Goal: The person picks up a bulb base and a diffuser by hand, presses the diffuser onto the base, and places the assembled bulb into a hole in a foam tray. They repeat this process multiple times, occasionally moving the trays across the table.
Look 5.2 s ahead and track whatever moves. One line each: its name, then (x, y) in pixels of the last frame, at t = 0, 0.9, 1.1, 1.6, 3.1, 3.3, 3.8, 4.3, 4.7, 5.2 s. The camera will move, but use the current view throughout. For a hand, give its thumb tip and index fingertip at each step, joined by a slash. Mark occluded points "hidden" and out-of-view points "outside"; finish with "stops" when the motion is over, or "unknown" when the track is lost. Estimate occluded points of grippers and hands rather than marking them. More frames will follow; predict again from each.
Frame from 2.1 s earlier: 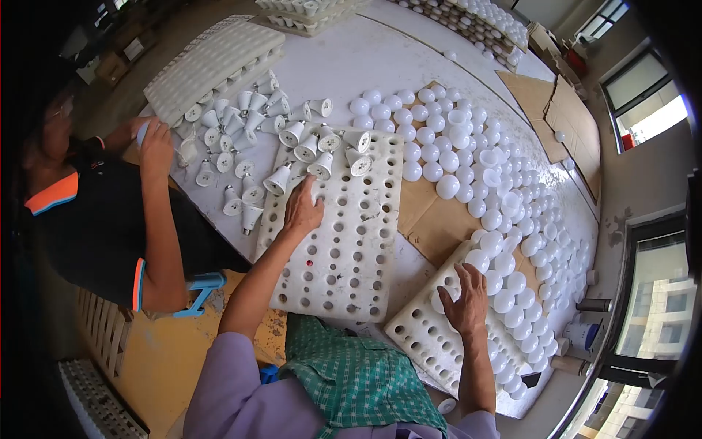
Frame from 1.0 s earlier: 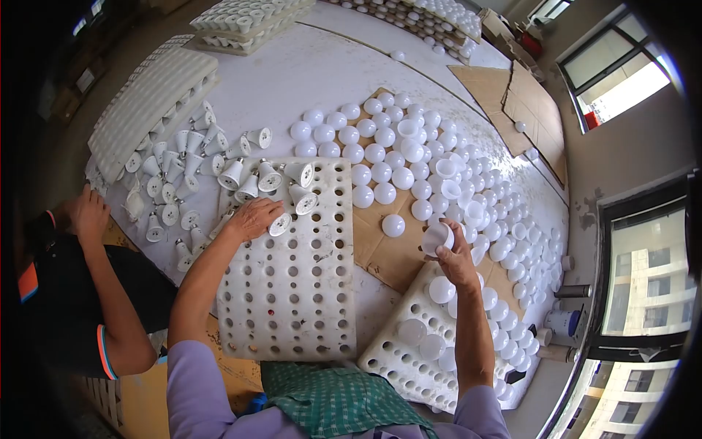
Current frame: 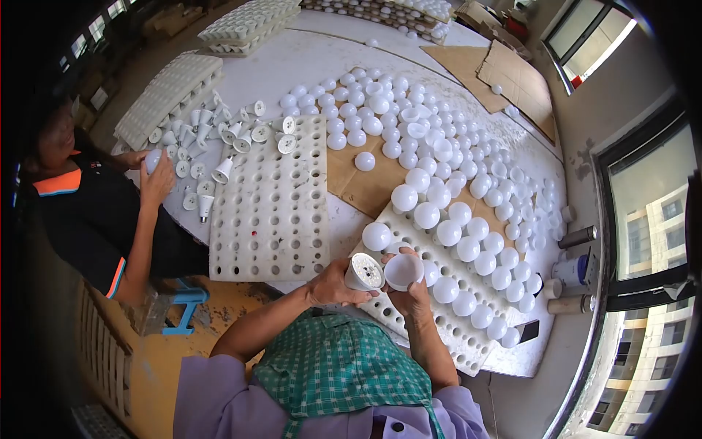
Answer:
white bulb base: (363, 273) (367, 314) (367, 314) (366, 313) hidden hidden hidden hidden hidden hidden
white dome diffuser: (403, 271) (387, 314) (385, 316) (380, 330) (497, 341) stops
white bulb base: hidden hidden hidden hidden hidden hidden hidden (292, 138) (293, 121) (290, 174)
foam tray with bulbs: (441, 274) (441, 274) (441, 274) (441, 274) (429, 278) (425, 276) (424, 273) stops
left hand: (369, 298)/(377, 280) (366, 336)/(366, 310) (368, 338)/(365, 311) (381, 330)/(369, 314) (345, 276)/(337, 263) (341, 278)/(331, 266) (325, 268)/(330, 259) (277, 208)/(274, 194) (279, 144)/(291, 134) (292, 180)/(274, 164)
right hand: (414, 286)/(402, 248) (379, 340)/(378, 291) (376, 339)/(373, 293) (366, 328)/(373, 313) (491, 347)/(484, 339) (490, 338)/(480, 332) (535, 287)/(536, 282) (514, 252)/(520, 238) (545, 271)/(541, 265) (537, 298)/(534, 274)

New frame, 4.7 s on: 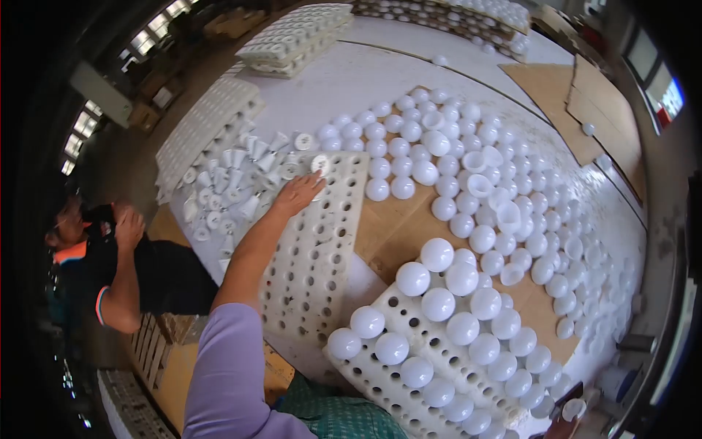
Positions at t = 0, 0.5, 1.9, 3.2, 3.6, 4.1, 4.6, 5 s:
white bulb base: (319, 167) (282, 256) outside outside outside hidden hidden hidden
left hand: (305, 192)/(320, 180) (290, 258)/(276, 232) outside outside outside/(408, 428) (383, 438)/(395, 423) (315, 250)/(314, 230) (313, 168)/(323, 147)
right hand: (575, 406)/(578, 391) outside/(551, 425) outside outside outside outside (556, 346)/(574, 319) (552, 343)/(567, 321)

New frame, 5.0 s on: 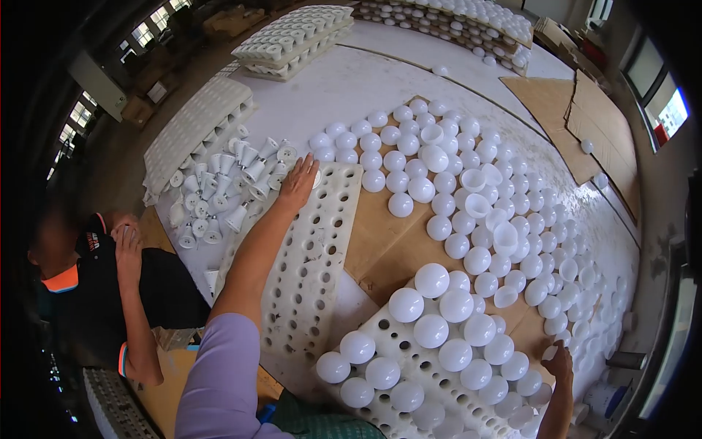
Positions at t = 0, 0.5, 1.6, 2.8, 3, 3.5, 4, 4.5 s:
white bulb base: (313, 176) (312, 196) outside outside outside outside outside outside
white dome diffuser: (551, 351) (570, 361) outside outside outside outside outside outside
left hand: (303, 184)/(314, 162) (315, 207)/(300, 183) outside outside outside outside outside outside
right hand: (543, 364)/(558, 343) (573, 369)/(578, 349) outside outside outside outside outside outside

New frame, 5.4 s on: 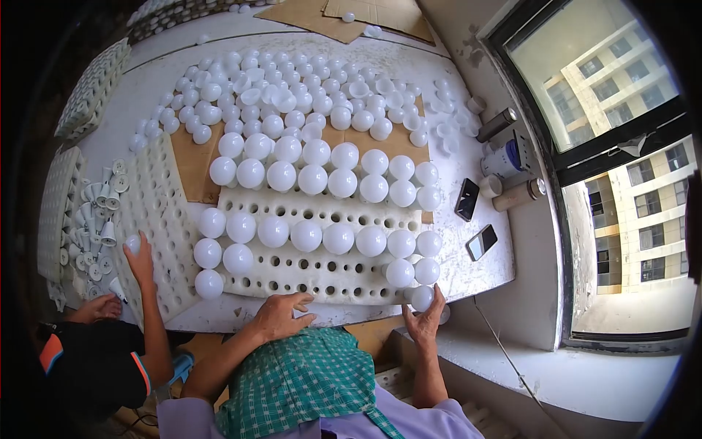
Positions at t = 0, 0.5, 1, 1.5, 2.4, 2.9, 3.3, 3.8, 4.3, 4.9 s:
white bulb base: hidden hidden hidden hidden (109, 199) (110, 202) (153, 250) (302, 303) (308, 316) (308, 325)
white dome diffuser: hidden hidden hidden hidden hidden (319, 163) (348, 233) (349, 284) (347, 301) (338, 317)
handful of dome diffusers: hidden (451, 135) (447, 128) (419, 134) hidden hidden hidden hidden hidden hidden
left hand: (313, 320)/(311, 299) (288, 300)/(286, 284) (258, 280)/(258, 279) (272, 276)/(268, 271) (119, 200)/(102, 204) (119, 202)/(102, 205) (147, 257)/(147, 232) (304, 326)/(314, 293) (318, 342)/(321, 316) (315, 349)/(314, 321)
right hand: (406, 307)/(437, 285) (447, 170)/(468, 152) (444, 131)/(459, 129) (420, 138)/(421, 135) (360, 111)/(373, 112) (308, 177)/(318, 164) (329, 261)/(349, 210) (358, 304)/(337, 257) (358, 328)/(334, 278) (347, 343)/(323, 291)

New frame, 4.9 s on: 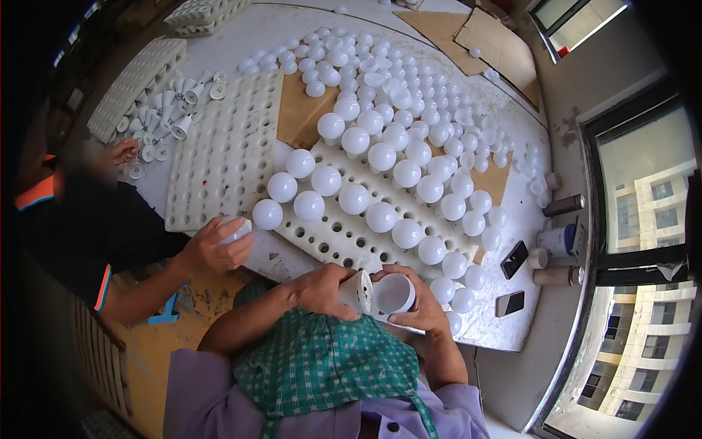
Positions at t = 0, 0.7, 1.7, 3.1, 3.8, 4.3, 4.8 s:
white bulb base: (356, 292) (358, 305) (386, 289) hidden hidden hidden hidden
white dome diffuser: (394, 294) (373, 313) (400, 302) hidden hidden hidden hidden
white bulb base: hidden hidden hidden (220, 84) (215, 94) (234, 85) (350, 206)
white dome diffuser: hidden hidden hidden hidden hidden (435, 180) (400, 226)
left hand: (354, 316)/(363, 291) (362, 326)/(356, 303) (355, 307)/(365, 278) (219, 91)/(222, 72) (210, 95)/(215, 85) (234, 91)/(231, 79) (352, 235)/(366, 212)
right hand: (392, 320)/(389, 266) (354, 321)/(357, 292) (384, 304)/(405, 286) (457, 172)/(465, 158) (455, 186)/(472, 173) (411, 192)/(447, 159) (404, 243)/(401, 204)

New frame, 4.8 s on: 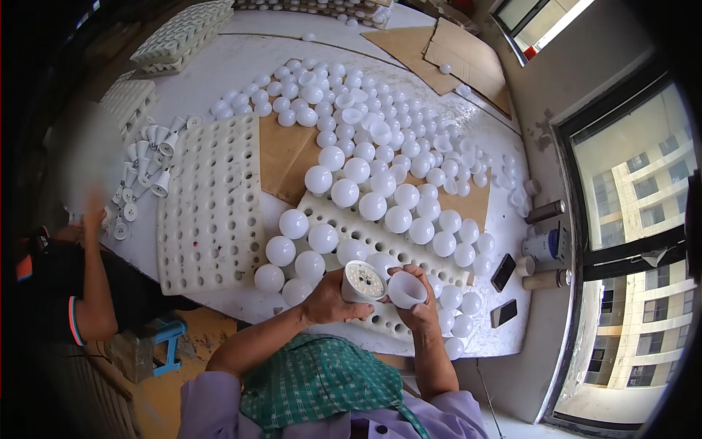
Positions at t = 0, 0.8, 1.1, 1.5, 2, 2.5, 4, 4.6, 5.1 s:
white bulb base: (362, 283) (385, 323) (383, 341) (383, 350) (379, 357) hidden hidden hidden hidden
white dome diffuser: (407, 290) (424, 321) (412, 342) (401, 354) (395, 364) (434, 348) hidden hidden hidden
white bulb base: hidden hidden hidden hidden hidden hidden (171, 140) (178, 170) (279, 276)
white dome diffuser: hidden hidden hidden hidden hidden hidden (431, 194) (451, 163) (381, 258)
left hand: (368, 309)/(376, 284) (391, 351)/(394, 323) (384, 365)/(384, 332) (383, 370)/(376, 343) (383, 374)/(369, 353) (362, 346)/(360, 325) (177, 148)/(157, 140) (173, 177)/(163, 167) (295, 303)/(297, 274)
right hand: (415, 307)/(405, 266) (432, 344)/(416, 297) (398, 369)/(404, 317) (386, 368)/(388, 335) (379, 367)/(384, 353) (425, 356)/(438, 338) (428, 213)/(437, 203) (459, 163)/(455, 156) (391, 275)/(378, 234)

